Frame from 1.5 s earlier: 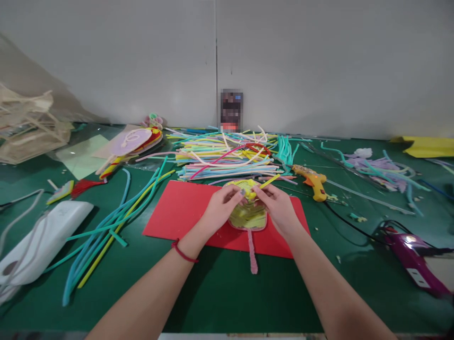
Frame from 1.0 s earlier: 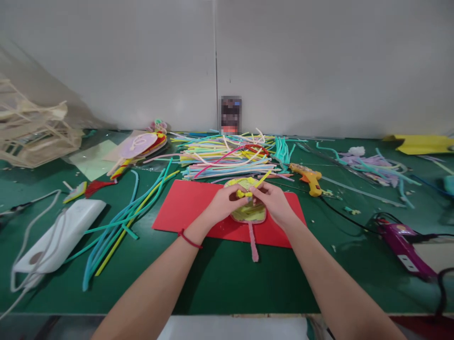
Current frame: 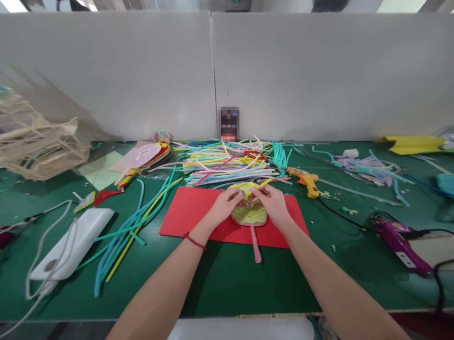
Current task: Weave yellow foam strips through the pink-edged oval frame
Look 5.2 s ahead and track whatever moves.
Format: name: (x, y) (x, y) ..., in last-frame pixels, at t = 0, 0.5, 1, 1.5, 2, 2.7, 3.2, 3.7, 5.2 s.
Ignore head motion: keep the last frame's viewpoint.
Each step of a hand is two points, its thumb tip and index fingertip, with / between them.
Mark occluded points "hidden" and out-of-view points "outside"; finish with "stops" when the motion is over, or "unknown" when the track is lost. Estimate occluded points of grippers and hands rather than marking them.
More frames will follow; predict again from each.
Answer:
yellow foam strip: (260, 187) (256, 186) (260, 186) (257, 186) (256, 188) (263, 184) (265, 183) (263, 180) (229, 211)
left hand: (245, 194)/(245, 200) (248, 201)/(248, 209) (247, 195)/(247, 203) (245, 196)/(244, 207) (244, 196)/(242, 207) (222, 189)/(225, 183) (217, 193)/(221, 188) (221, 185)/(227, 186) (240, 194)/(239, 196)
right hand: (251, 188)/(253, 193) (249, 191)/(254, 196) (252, 189)/(253, 193) (250, 189)/(249, 191) (250, 190)/(249, 192) (254, 182)/(256, 190) (258, 181)/(257, 185) (260, 178)/(257, 179) (255, 180)/(246, 187)

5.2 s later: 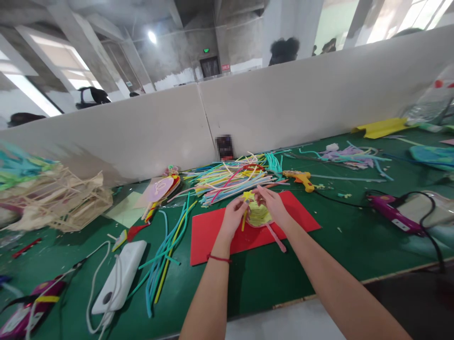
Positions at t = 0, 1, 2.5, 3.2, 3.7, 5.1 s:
yellow foam strip: (245, 216) (247, 203) (251, 198) (249, 199) (250, 200) (249, 211)
right hand: (258, 187)/(253, 194) (247, 198)/(249, 202) (251, 194)/(255, 200) (247, 197)/(251, 199) stops

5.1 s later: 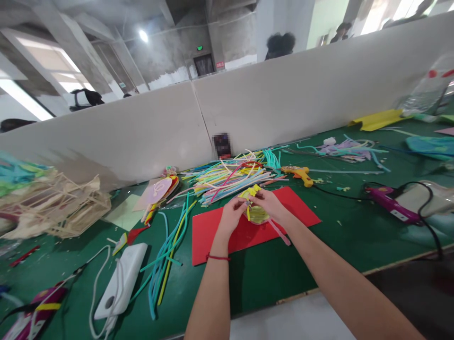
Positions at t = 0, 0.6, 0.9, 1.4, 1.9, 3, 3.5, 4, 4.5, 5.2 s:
yellow foam strip: (248, 209) (242, 210) (249, 209) (247, 207) (249, 197) (244, 196) (250, 199) (245, 196) (238, 196) (241, 190)
left hand: (248, 202)/(249, 204) (246, 202)/(245, 208) (250, 203)/(251, 205) (247, 200)/(248, 199) (247, 201)/(248, 199) (250, 200)/(245, 202) (247, 203)/(247, 198) (248, 202)/(243, 203) (243, 198)/(239, 198) (245, 196)/(245, 204)

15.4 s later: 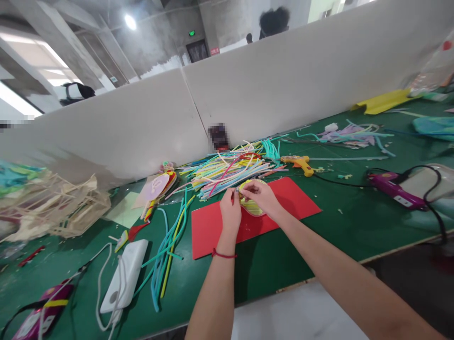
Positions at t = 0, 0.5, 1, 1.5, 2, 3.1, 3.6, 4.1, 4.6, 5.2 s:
left hand: (236, 191)/(240, 195) (238, 193)/(242, 198) (236, 192)/(239, 199) (241, 196)/(241, 202) (240, 194)/(242, 201) (236, 192)/(237, 197) (240, 195)/(241, 195) (241, 196)/(242, 204) (239, 196)/(241, 204) (237, 194)/(239, 201)
right hand: (240, 192)/(242, 191) (242, 194)/(244, 193) (243, 192)/(243, 192) (244, 195)/(244, 191) (244, 191)/(246, 189) (239, 198)/(243, 197) (243, 201)/(243, 201) (244, 199)/(246, 203) (243, 196)/(244, 199) (243, 194)/(244, 198)

